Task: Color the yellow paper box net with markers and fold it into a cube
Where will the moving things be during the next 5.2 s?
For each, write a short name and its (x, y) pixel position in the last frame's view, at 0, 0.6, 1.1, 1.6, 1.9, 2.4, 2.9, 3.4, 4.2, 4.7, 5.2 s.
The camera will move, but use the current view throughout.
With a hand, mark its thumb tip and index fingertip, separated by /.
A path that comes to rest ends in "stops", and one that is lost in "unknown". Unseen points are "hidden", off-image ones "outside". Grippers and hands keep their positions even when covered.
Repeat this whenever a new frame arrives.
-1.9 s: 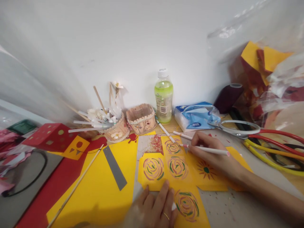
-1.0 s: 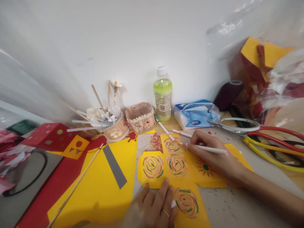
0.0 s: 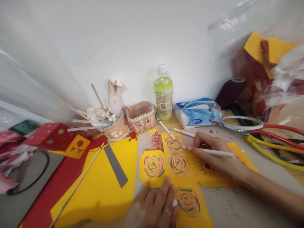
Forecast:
white marker with pink tip: (209, 151) (209, 153) (212, 146) (197, 153) (199, 154) (201, 155) (204, 154) (204, 154) (198, 145) (200, 147) (202, 145)
right hand: (189, 146)/(200, 152) (190, 149)/(200, 154) (191, 143)/(200, 149) (177, 151)/(186, 157) (178, 152)/(186, 156) (180, 152)/(191, 157) (184, 153)/(195, 155) (182, 153)/(194, 156) (181, 144)/(189, 149) (183, 146)/(192, 150) (185, 145)/(196, 148)

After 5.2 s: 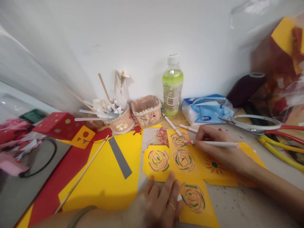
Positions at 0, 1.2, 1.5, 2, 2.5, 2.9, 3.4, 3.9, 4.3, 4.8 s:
white marker with pink tip: (212, 143) (206, 143) (204, 144) (204, 145) (207, 145) (203, 143) stops
right hand: (193, 141)/(205, 145) (187, 140)/(193, 145) (185, 140)/(191, 146) (184, 141)/(192, 147) (186, 142)/(195, 148) (185, 140)/(190, 145) stops

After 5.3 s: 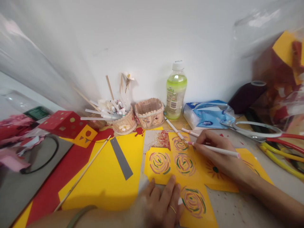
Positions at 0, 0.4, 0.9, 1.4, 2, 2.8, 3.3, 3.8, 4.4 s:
white marker with pink tip: (212, 148) (210, 149) (211, 149) (214, 150) (215, 151) (204, 153) outside (243, 165) (215, 156)
right hand: (194, 143)/(202, 149) (193, 144)/(201, 150) (193, 145)/(201, 150) (194, 146)/(204, 151) (193, 143)/(202, 150) (186, 148)/(191, 154) (270, 167)/(263, 182) unknown

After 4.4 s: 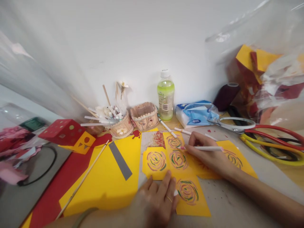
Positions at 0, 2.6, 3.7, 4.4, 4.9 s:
white marker with pink tip: (202, 148) hidden (280, 182) (283, 183) (285, 185)
left hand: (178, 195)/(175, 179) outside (233, 206)/(227, 198) stops

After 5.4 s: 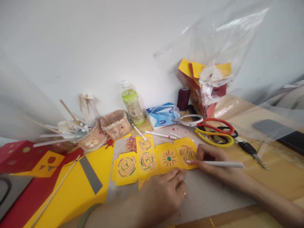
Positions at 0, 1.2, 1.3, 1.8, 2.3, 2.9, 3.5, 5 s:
white marker with pink tip: (215, 163) (221, 164) (221, 164) (218, 164) (216, 165) (221, 163) (219, 165) (232, 162)
right hand: (192, 159)/(205, 163) (196, 161)/(209, 163) (196, 161)/(210, 163) (194, 161)/(208, 164) (192, 160)/(206, 164) (196, 161)/(210, 163) (194, 160)/(209, 164) (204, 156)/(219, 162)

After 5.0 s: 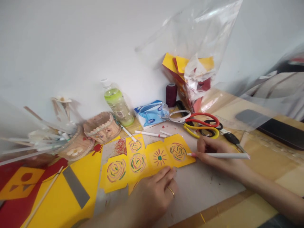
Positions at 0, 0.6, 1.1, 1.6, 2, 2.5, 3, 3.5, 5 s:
white marker with pink tip: (218, 155) (217, 158) (216, 159) (218, 164) (218, 165) (219, 163) (218, 157) (223, 155) hidden
left hand: (172, 188)/(173, 181) (174, 183)/(175, 181) (174, 184)/(175, 181) (173, 183)/(174, 182) (174, 183)/(174, 182) (174, 185)/(174, 182) (173, 184)/(174, 182) (174, 184)/(174, 181) outside
right hand: (192, 152)/(206, 156) (192, 154)/(205, 159) (192, 152)/(205, 158) (192, 157)/(205, 162) (193, 159)/(206, 164) (193, 158)/(206, 163) (192, 150)/(205, 157) (195, 149)/(208, 158) unknown

